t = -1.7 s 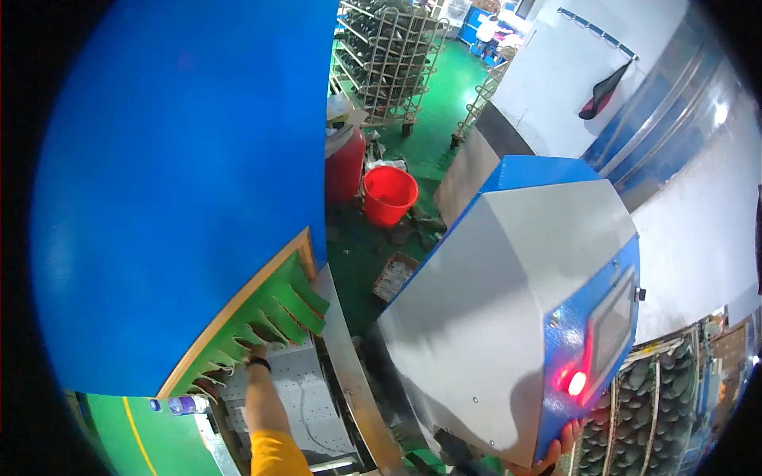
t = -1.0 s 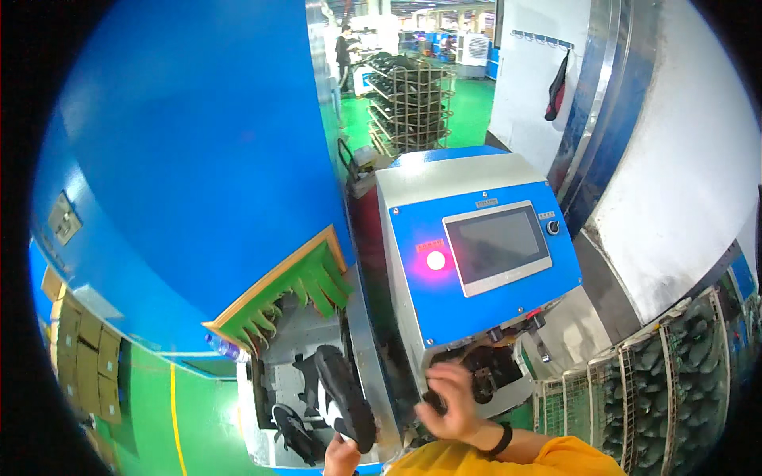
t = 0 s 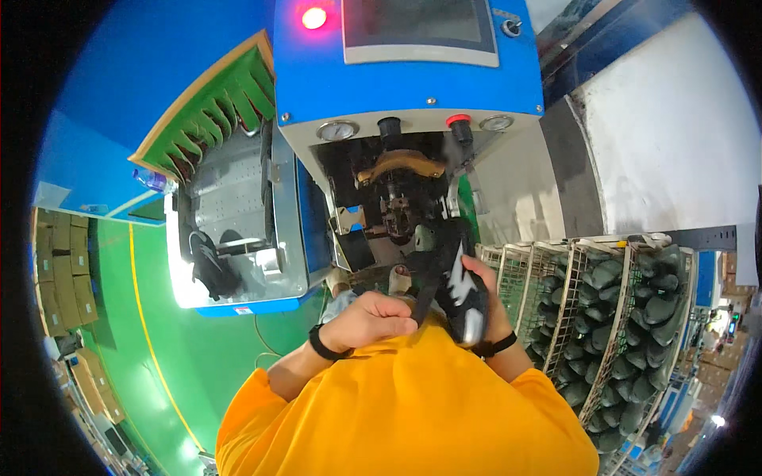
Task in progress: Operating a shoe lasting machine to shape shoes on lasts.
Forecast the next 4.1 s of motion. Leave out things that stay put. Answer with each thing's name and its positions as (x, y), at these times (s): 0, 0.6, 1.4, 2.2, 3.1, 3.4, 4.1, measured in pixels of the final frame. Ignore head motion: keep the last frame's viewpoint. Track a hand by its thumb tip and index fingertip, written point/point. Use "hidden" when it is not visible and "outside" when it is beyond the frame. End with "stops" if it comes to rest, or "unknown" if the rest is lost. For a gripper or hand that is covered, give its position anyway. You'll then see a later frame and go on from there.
black and white sneaker: (452, 281) (422, 212) (424, 259) (373, 299) (440, 317) (342, 289) (230, 281)
green shoe last: (425, 240) (424, 225) (423, 207) (439, 295) hidden hidden hidden
left hand: (416, 313)/(405, 325) (378, 250)/(382, 257) (395, 248)/(405, 271) (365, 274)/(369, 269) (431, 305)/(427, 302) (313, 311)/(311, 292) (243, 308)/(236, 312)
right hand: (460, 264)/(454, 243) (414, 209)/(424, 165) (414, 286)/(428, 254) (424, 333)/(453, 307) (501, 418)/(504, 425) (493, 369)/(499, 367) (419, 262)/(422, 247)

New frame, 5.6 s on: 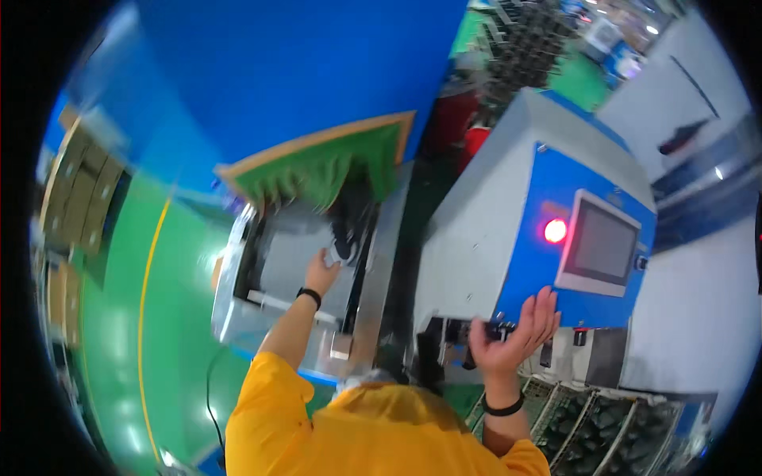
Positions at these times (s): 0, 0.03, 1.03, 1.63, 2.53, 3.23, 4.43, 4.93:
black and white sneaker: (349, 226) (350, 220) (365, 307) (533, 415) (505, 369) (512, 351) (498, 356) (506, 367)
left hand: (342, 265)/(329, 252) (343, 253)/(327, 240) (327, 295)/(355, 287) (470, 386)/(457, 384) (439, 384)/(434, 384) (438, 372)/(430, 372) (499, 300)/(497, 296) (508, 326)/(499, 312)
right hand: (488, 313)/(537, 292) (485, 316)/(535, 295) (471, 340)/(513, 319) (492, 399)/(529, 356) (490, 358)/(511, 319) (483, 350)/(515, 327) (470, 335)/(506, 331) (463, 338)/(498, 335)

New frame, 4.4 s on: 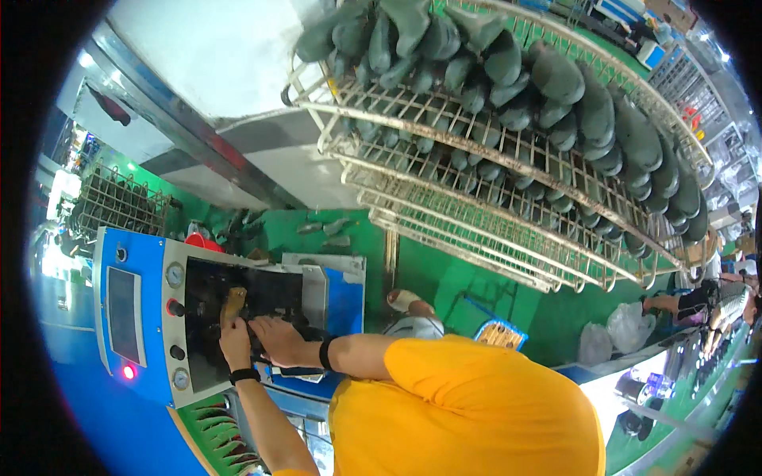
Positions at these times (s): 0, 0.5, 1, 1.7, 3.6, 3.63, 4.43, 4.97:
black and white sneaker: (264, 342) (267, 347) (267, 346) (285, 346) (364, 360) (357, 365) (377, 340) (364, 351)
green shoe last: hidden hidden hidden hidden (279, 345) (276, 347) (511, 239) hidden
left hand: (241, 323)/(240, 322) (252, 319)/(249, 322) (251, 328)/(245, 328) (264, 320)/(263, 317) (334, 368)/(354, 355) (326, 371)/(347, 357) (360, 344)/(361, 341) (345, 356)/(347, 345)
right hand: (267, 354)/(256, 322) (273, 359)/(263, 326) (272, 357)/(258, 326) (277, 358)/(262, 326) (284, 366)/(282, 323) (283, 365)/(280, 324) (517, 239)/(499, 241) (523, 206)/(512, 202)

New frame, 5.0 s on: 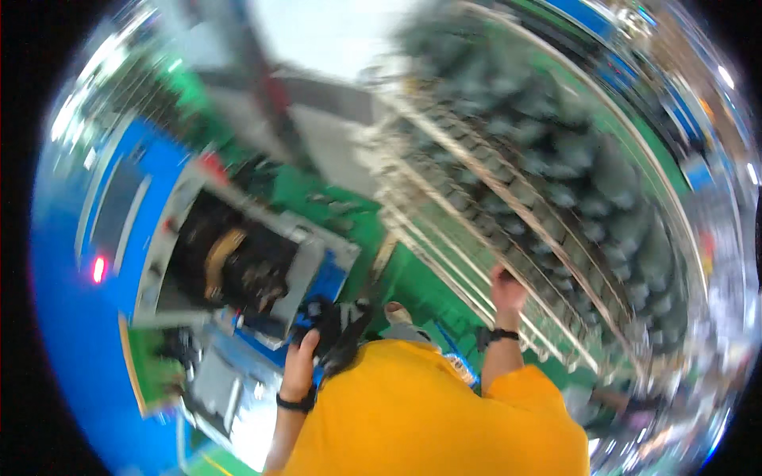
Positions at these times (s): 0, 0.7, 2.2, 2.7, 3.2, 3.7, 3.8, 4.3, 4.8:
black and white sneaker: (333, 333) (235, 403) (255, 434) stops
black and white sneaker: hidden (176, 377) (189, 388) (203, 362) (232, 312) (234, 290) (230, 288) (225, 276) (253, 340)
green shoe last: hidden hidden hidden (241, 347) (266, 289) hidden hidden hidden (271, 283)
left hand: (316, 331)/(321, 321) (237, 427)/(237, 422) (232, 394)/(225, 383) (259, 356)/(241, 334) (292, 350)/(298, 356) (280, 321)/(285, 328) (278, 320)/(282, 326) (276, 325)/(283, 327) (283, 315)/(312, 319)
right hand: (528, 267)/(521, 259) (418, 228)/(413, 233) (177, 328)/(151, 299) (243, 323)/(239, 317) (294, 269)/(287, 258) (271, 275)/(243, 244) (268, 276)/(239, 244) (258, 279)/(237, 246) (313, 345)/(288, 311)

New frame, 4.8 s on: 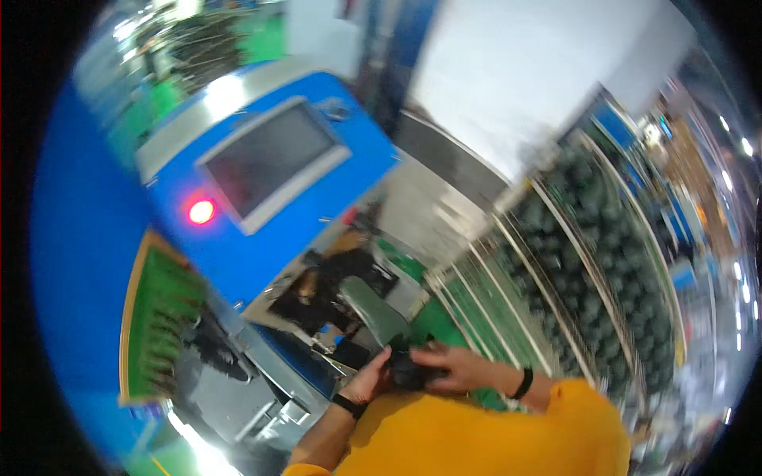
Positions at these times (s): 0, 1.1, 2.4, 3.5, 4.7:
black and white sneaker: (413, 364) (426, 347) (254, 454) hidden hidden
black and white sneaker: (217, 349) (217, 349) (217, 349) (217, 349) (234, 383)
green shoe last: (374, 311) (526, 312) hidden hidden hidden
left hand: (385, 345)/(411, 353) (395, 328)/(408, 326) (287, 462)/(282, 467) (375, 475)/outside (236, 397)/(235, 385)
right hand: (428, 375)/(415, 341) (535, 310)/(529, 299) (393, 329)/(388, 324) (301, 338)/(285, 332) (257, 323)/(243, 304)

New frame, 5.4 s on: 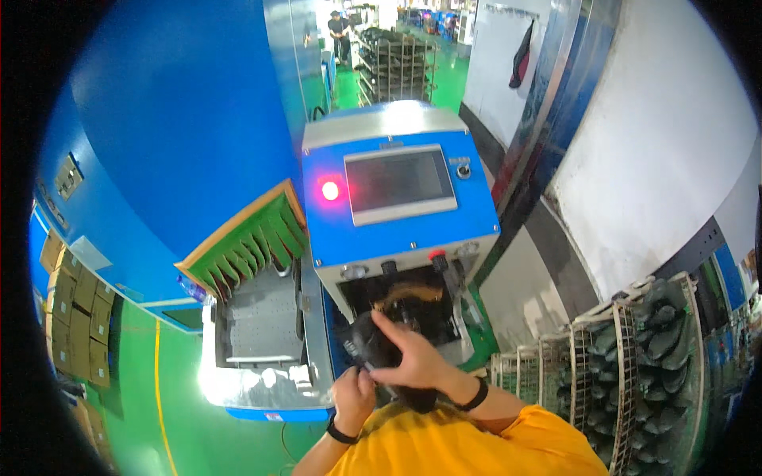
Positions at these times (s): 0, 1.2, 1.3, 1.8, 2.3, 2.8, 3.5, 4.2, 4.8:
black and white sneaker: (388, 357) (429, 339) (429, 340) (421, 329) (429, 433) (442, 413) (417, 424) (254, 369) (229, 370)
green shoe last: hidden hidden hidden hidden (423, 349) (456, 384) hidden hidden hidden
left hand: (369, 371)/(366, 375) (371, 382)/(372, 385) (369, 381)/(370, 385) (388, 374)/(393, 382) (421, 405)/(432, 418) (431, 391)/(438, 401) (408, 408)/(400, 416) (221, 377)/(230, 375) (274, 333)/(271, 320)
right hand: (383, 371)/(384, 313) (418, 318)/(432, 283) (417, 318)/(433, 284) (415, 349)/(424, 320) (443, 398)/(465, 374) (474, 408)/(478, 385) (530, 374)/(533, 378) (493, 314)/(488, 303) (350, 267)/(364, 242)

